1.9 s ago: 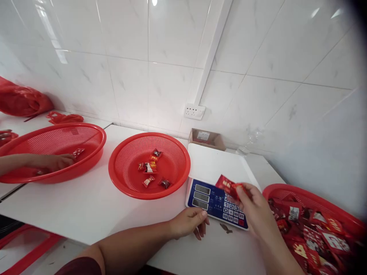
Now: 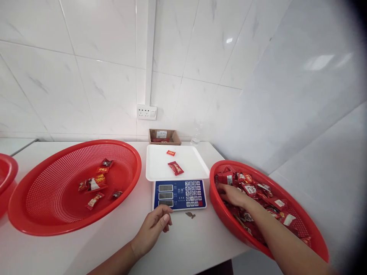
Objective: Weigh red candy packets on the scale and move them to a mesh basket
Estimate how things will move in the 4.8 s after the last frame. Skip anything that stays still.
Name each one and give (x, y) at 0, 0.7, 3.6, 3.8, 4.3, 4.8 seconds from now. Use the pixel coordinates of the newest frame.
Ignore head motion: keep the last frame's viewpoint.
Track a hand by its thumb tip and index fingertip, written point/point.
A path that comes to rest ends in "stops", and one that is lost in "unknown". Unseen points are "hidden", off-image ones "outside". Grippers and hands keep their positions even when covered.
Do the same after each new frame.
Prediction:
red packet with white label: hidden hidden (238, 206) (243, 208) (242, 203) (244, 196)
left hand: (169, 214)/(173, 215) (170, 214)/(173, 216) (177, 221)/(176, 223) stops
right hand: (220, 196)/(216, 195) (234, 195)/(237, 200) (246, 220)/(238, 213) (249, 203)/(248, 203) (250, 200)/(249, 199) (256, 195)/(255, 194)

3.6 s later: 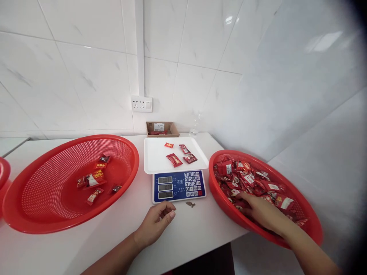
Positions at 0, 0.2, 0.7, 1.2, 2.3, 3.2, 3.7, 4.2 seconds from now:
red packet with white label: (236, 194) (241, 195) (240, 191) (243, 184) hidden hidden hidden hidden
left hand: (176, 212)/(176, 214) (175, 212)/(175, 214) (176, 212)/(175, 215) (175, 212)/(175, 214) (176, 216)/(175, 215) (176, 219)/(177, 215) (178, 223)/(179, 219) (178, 222)/(179, 220)
right hand: (244, 206)/(236, 200) (248, 191)/(247, 190) (249, 187)/(247, 186) (254, 182)/(253, 182) (172, 161)/(173, 152) (199, 169)/(198, 159) unknown

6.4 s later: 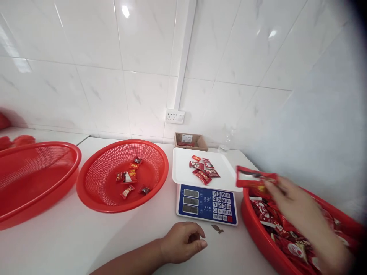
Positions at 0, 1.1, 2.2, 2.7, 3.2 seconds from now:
left hand: (205, 245)/(205, 240) (206, 243)/(205, 241) (207, 155)/(205, 153) (193, 156)/(191, 153) (204, 186)/(203, 181)

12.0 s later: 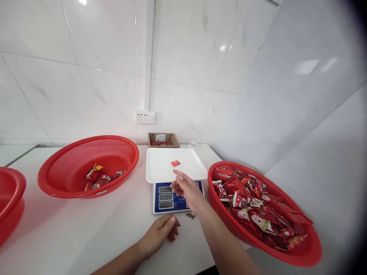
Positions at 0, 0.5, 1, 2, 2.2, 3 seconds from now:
red and gold snack packet: hidden hidden (249, 181) (184, 241) (184, 238) (181, 223)
left hand: (176, 215)/(179, 227) (180, 222)/(181, 232) (182, 223)/(181, 232) (182, 241)/(185, 228) (182, 237)/(184, 225) (181, 224)/(184, 231)
right hand: (178, 175)/(174, 171) (238, 183)/(238, 176) (242, 180)/(246, 178) (190, 222)/(178, 236) (189, 224)/(181, 239) (183, 224)/(180, 241)

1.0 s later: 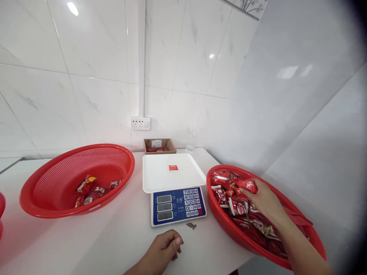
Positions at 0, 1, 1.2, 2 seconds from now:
red and gold snack packet: (247, 185) (186, 259) (186, 255) (182, 237)
left hand: (182, 236)/(182, 247) (184, 258)/(186, 243) (184, 254)/(185, 238) (182, 238)/(185, 245)
right hand: (241, 185)/(244, 182) (191, 236)/(179, 252) (190, 237)/(183, 255) (184, 239)/(182, 258)

